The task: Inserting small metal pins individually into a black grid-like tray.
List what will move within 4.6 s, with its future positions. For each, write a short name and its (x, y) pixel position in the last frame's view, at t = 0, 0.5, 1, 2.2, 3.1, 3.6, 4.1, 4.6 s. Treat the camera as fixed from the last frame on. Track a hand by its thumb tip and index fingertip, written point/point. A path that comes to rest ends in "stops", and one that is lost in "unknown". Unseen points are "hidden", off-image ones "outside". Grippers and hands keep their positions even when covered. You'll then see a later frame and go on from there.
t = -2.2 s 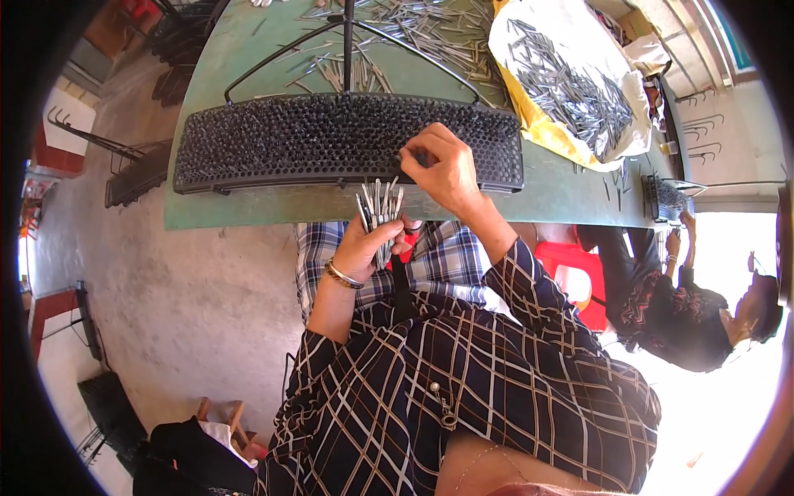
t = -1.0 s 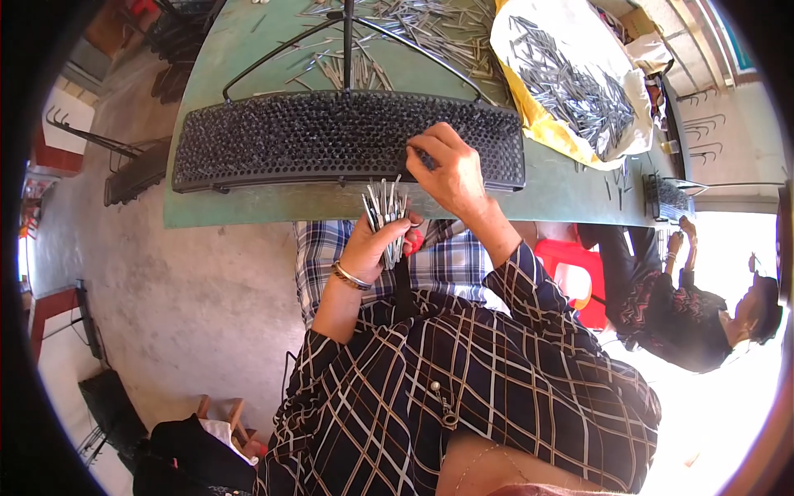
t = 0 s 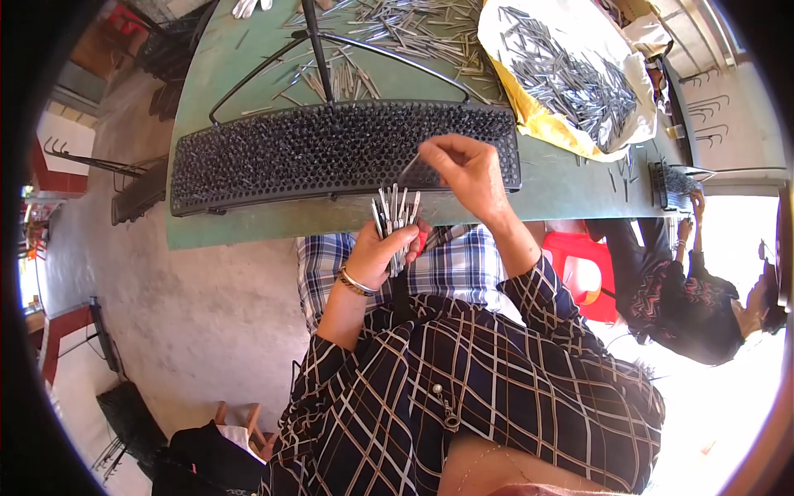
bundle of metal pins: (396, 221) (396, 221) (395, 220) (386, 220) (384, 220) (379, 222) (375, 220) (384, 222)
thin metal pin: hidden hidden hidden hidden hidden hidden (400, 200) (412, 158)
left hand: (416, 227)/(424, 225) (414, 227)/(419, 214) (415, 230)/(420, 224) (406, 224)/(409, 217) (402, 222)/(407, 212) (399, 224)/(403, 211) (396, 216)/(397, 208) (408, 226)/(407, 214)
right hand: (423, 153)/(423, 152) (408, 160)/(408, 151) (408, 191)/(405, 187) (411, 160)/(415, 152) (418, 159)/(416, 154) (410, 156)/(411, 143) (407, 182)/(408, 178) (419, 149)/(422, 146)

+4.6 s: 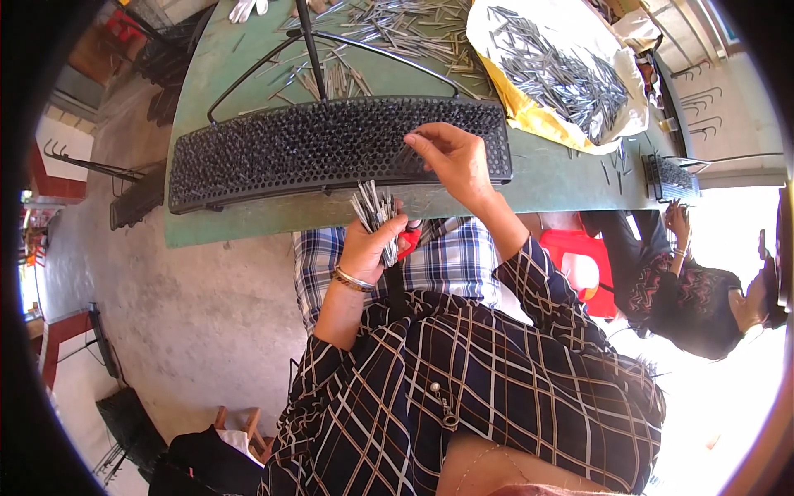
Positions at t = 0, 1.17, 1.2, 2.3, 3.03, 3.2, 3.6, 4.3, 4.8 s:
left hand: (401, 218)/(401, 207) (398, 221)/(403, 212) (398, 221)/(404, 212) (394, 215)/(396, 206) (385, 213)/(386, 209) (387, 212)/(387, 208) (391, 216)/(391, 211) (394, 221)/(396, 212) (395, 220)/(398, 212)
right hand: (410, 142)/(413, 139) (394, 159)/(398, 147) (395, 158)/(399, 147) (392, 197)/(395, 190) (388, 145)/(389, 137) (386, 143)/(385, 135) (385, 150)/(385, 140) (378, 163)/(377, 150) (390, 163)/(391, 147)

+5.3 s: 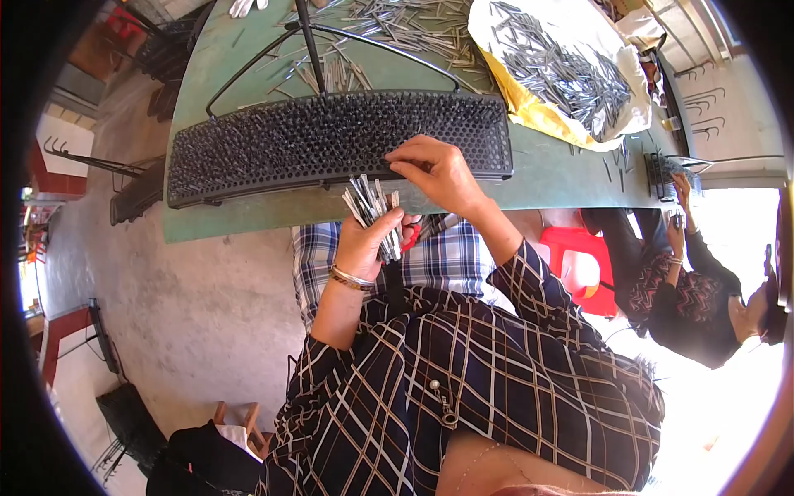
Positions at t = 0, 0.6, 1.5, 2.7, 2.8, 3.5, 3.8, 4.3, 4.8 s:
bundle of metal pins: (375, 211) (372, 212) (369, 211) (395, 215) stops
left hand: (397, 211)/(397, 204) (395, 212)/(396, 204) (393, 208)/(391, 199) (417, 220)/(418, 211) stops
right hand: (399, 168)/(394, 159) (396, 164)/(398, 155) (390, 178)/(393, 167) (416, 147)/(414, 135) (416, 146)/(416, 134) (412, 163)/(417, 160) (423, 170)/(419, 168) (409, 148)/(407, 130) (414, 175)/(413, 178)

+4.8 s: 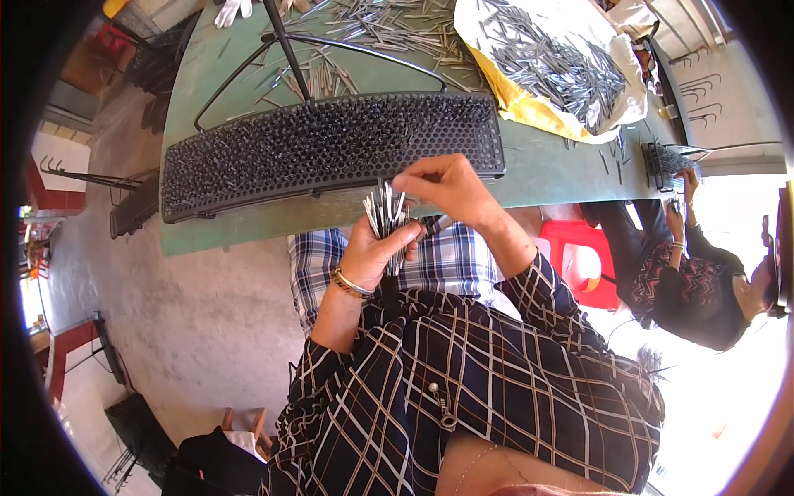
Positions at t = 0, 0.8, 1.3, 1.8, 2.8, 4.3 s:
bundle of metal pins: (388, 219) (394, 220) (387, 220) (367, 223) (371, 222) (378, 224)
left hand: (413, 226)/(411, 209) (415, 224)/(417, 209) (409, 227)/(412, 207) (384, 210)/(393, 202) (393, 216)/(392, 206) (400, 219)/(400, 212)
right hand: (403, 180)/(403, 182) (399, 156)/(397, 144) (396, 174)/(398, 178) (391, 165)/(393, 170) (385, 153)/(383, 146) (376, 159)/(381, 152)

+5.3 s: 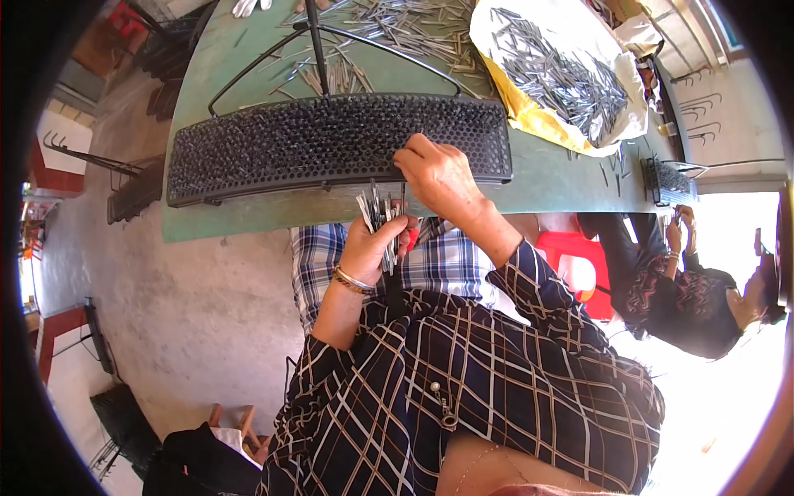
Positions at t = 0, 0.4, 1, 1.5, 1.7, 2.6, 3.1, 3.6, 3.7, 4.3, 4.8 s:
bundle of metal pins: (381, 221) (378, 219) (376, 221) (405, 206) (427, 199) (431, 202) (432, 201) (426, 203) (429, 201) stops
thin metal pin: hidden hidden hidden (431, 189) (469, 150) hidden hidden hidden hidden hidden hidden
left hand: (402, 217)/(403, 206) (398, 218)/(397, 205) (398, 220)/(397, 207) (427, 211)/(428, 198) (453, 204)/(453, 193) (449, 200)/(453, 201) (452, 206)/(454, 204) (447, 209)/(448, 205) (448, 208)/(450, 204) (454, 209)/(456, 205) (452, 203)/(457, 199)
right hand: (403, 168)/(408, 165) (403, 166)/(410, 163) (413, 159)/(419, 155) (435, 183)/(432, 186) (470, 148)/(467, 147) (443, 144)/(443, 130) (459, 129)/(454, 125) (426, 144)/(427, 130) (432, 145)/(433, 134) (465, 117)/(463, 115) (442, 136)/(441, 124)

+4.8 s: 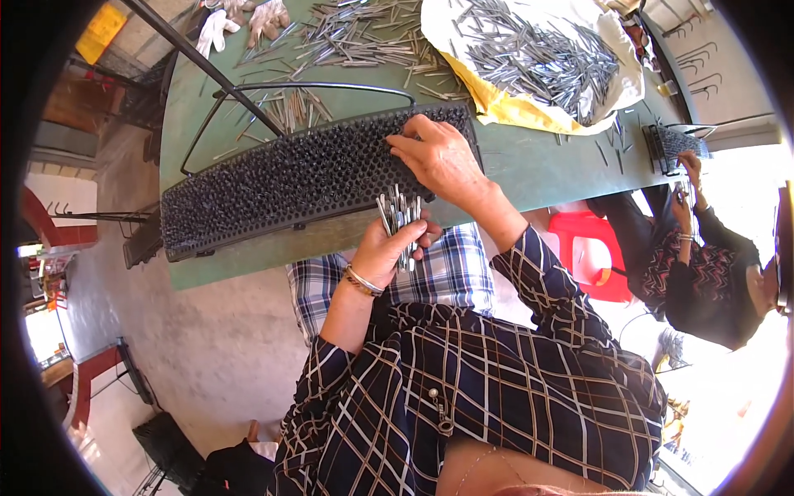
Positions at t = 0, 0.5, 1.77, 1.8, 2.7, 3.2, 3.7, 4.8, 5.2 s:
right hand: (397, 157)/(394, 144) (401, 156)/(399, 146) (426, 172)/(418, 168) (427, 174)/(419, 170) (427, 182)/(423, 175) (418, 136)/(419, 125) (414, 145)/(414, 131) stops

